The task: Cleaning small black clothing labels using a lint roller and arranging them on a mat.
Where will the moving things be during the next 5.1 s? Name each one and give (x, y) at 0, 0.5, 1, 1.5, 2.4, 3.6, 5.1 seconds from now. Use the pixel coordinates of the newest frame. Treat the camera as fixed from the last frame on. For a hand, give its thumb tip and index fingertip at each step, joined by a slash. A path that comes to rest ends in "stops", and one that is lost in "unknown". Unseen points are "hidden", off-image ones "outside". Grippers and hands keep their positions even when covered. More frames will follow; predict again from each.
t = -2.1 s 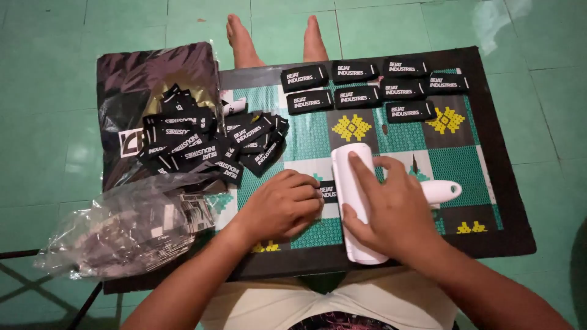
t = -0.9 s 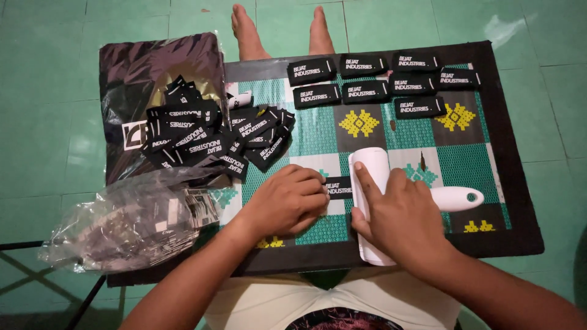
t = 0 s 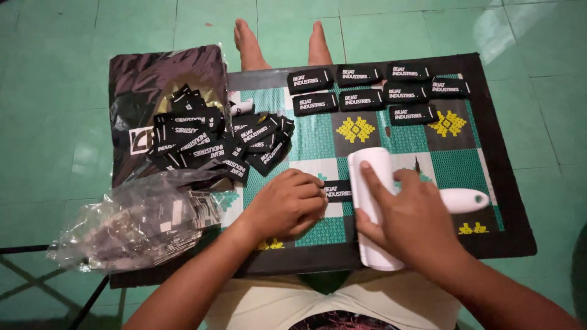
white lint roller: (378, 207) (367, 209) (408, 211) (363, 207) (403, 211) (382, 217) (388, 214)
right hand: (359, 214)/(363, 164) (344, 211)/(348, 170) (384, 212)/(394, 172) (342, 208)/(344, 166) (380, 212)/(387, 166) (358, 218)/(365, 173) (363, 216)/(370, 170)

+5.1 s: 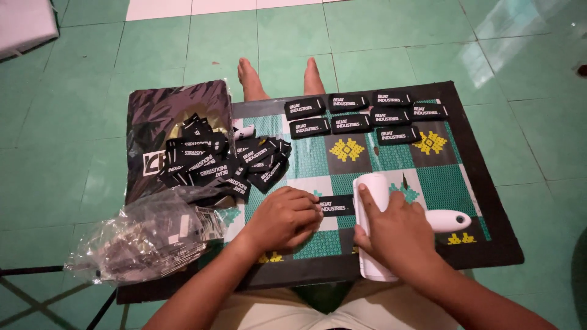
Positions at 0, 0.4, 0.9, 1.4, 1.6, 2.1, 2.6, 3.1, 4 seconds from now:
white lint roller: (380, 225) (371, 217) (359, 221) (394, 222) (385, 218) (359, 219) (388, 220) (348, 217) (374, 221)
right hand: (357, 228)/(361, 185) (351, 216)/(357, 178) (341, 223)/(340, 185) (373, 221)/(378, 185) (365, 217)/(371, 180) (339, 222)/(340, 184) (368, 220)/(371, 184) (329, 217)/(330, 182) (353, 220)/(358, 186)

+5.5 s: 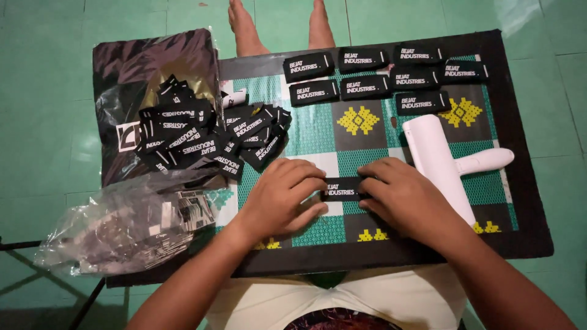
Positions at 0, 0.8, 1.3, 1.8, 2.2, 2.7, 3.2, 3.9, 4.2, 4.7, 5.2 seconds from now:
black clothing label: hidden hidden hidden hidden hidden hidden (274, 132) (299, 140) (321, 151) (347, 156) (333, 154)
black clothing label: hidden hidden hidden hidden hidden hidden (259, 147) (262, 146) (276, 154) (280, 160) (288, 174)
black clothing label: hidden hidden hidden hidden hidden hidden hidden hidden (288, 138) (317, 126) (317, 126)
left hand: (328, 203)/(325, 186) (331, 200)/(323, 191) (332, 200)/(321, 192) (334, 203)/(320, 191) (333, 221)/(323, 206) (324, 227)/(323, 205) (259, 154)/(262, 144) (249, 153)/(254, 141) (266, 166)/(277, 162) (258, 162)/(272, 167) (267, 172)/(279, 180)
right hand: (364, 200)/(364, 189) (366, 196)/(365, 183) (366, 193)/(364, 180) (368, 192)/(366, 179) (368, 193)/(366, 179) (368, 192)/(365, 172) (294, 143)/(280, 132) (310, 143)/(302, 133) (337, 141)/(329, 125) (350, 144)/(341, 136) (338, 136)/(321, 126)

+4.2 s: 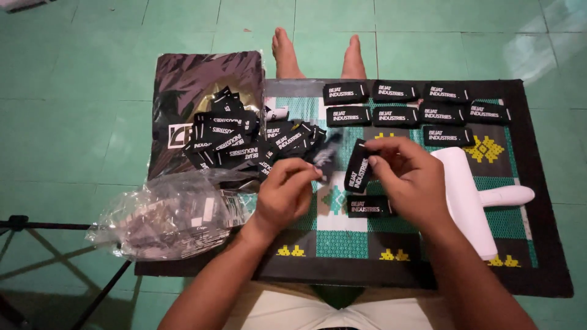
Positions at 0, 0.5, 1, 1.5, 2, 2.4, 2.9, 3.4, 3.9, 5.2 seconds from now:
black clothing label: (360, 167) (380, 175) (370, 171) (360, 186) (365, 183) (362, 183) (345, 200) (347, 189) (343, 187) (340, 181)
black clothing label: (318, 165) (322, 171) (329, 184) (322, 182) (346, 180) (338, 177) (335, 191) (343, 186) (343, 187) (340, 181)
black clothing label: (328, 152) (356, 145) stops
left hand: (308, 174)/(319, 172) (301, 170)/(314, 175) (309, 180)/(321, 188) (313, 180)/(322, 186) (326, 194)/(335, 182) (323, 183)/(322, 162) (324, 182)/(334, 174) (343, 212)/(333, 196) (331, 188)/(331, 182) (331, 187)/(329, 172)
right hand: (375, 160)/(369, 145) (384, 165)/(376, 156) (376, 156)/(362, 145) (360, 172)/(355, 177) (366, 167)/(368, 170) (360, 172)/(365, 171) (342, 201)/(347, 195) (347, 182)/(349, 165) (350, 185)/(351, 170) (359, 177)/(360, 171)

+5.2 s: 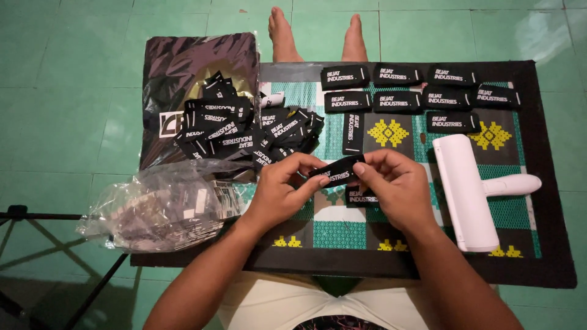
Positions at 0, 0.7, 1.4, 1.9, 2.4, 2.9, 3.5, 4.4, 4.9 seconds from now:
black clothing label: (337, 171) (337, 175) (336, 176) (336, 176) (338, 174) (338, 175) (338, 175) (340, 178) (370, 196)
black clothing label: (337, 171) (337, 175) (336, 176) (336, 176) (338, 174) (338, 175) (338, 175) (340, 178) (370, 196)
left hand: (328, 178)/(325, 162) (328, 180)/(326, 162) (327, 176)/(327, 159) (325, 172)/(325, 159) (318, 168)/(324, 159) (319, 165)/(324, 161) (318, 165)/(323, 160) (320, 168)/(326, 163) (356, 193)/(360, 188)
right hand: (357, 166)/(358, 161) (354, 175)/(354, 152) (358, 169)/(355, 155) (359, 168)/(356, 157) (363, 166)/(359, 156) (363, 164)/(356, 155) (358, 183)/(357, 152) (366, 184)/(358, 167) (393, 200)/(383, 186)

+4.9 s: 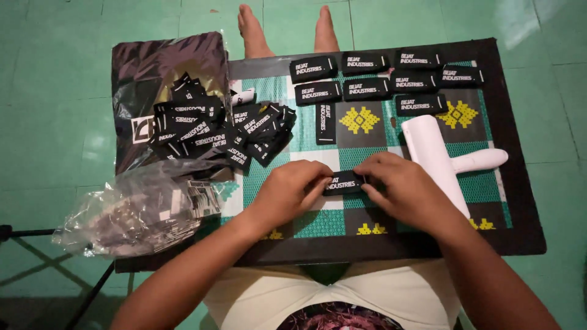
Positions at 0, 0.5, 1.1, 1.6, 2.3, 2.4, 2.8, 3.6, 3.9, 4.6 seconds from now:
left hand: (329, 181)/(332, 175) (333, 198)/(331, 168) (332, 196)/(331, 173) (332, 195)/(327, 170) (330, 196)/(325, 171) (330, 196)/(327, 174) (331, 194)/(327, 179) stops
right hand: (365, 184)/(355, 171) (364, 185)/(356, 172) (365, 191)/(359, 173) (368, 193)/(367, 180) (374, 197)/(371, 172) (372, 197)/(369, 175) (369, 196)/(366, 183) (369, 195)/(367, 181) (364, 194)/(361, 181) (360, 185)/(363, 181)

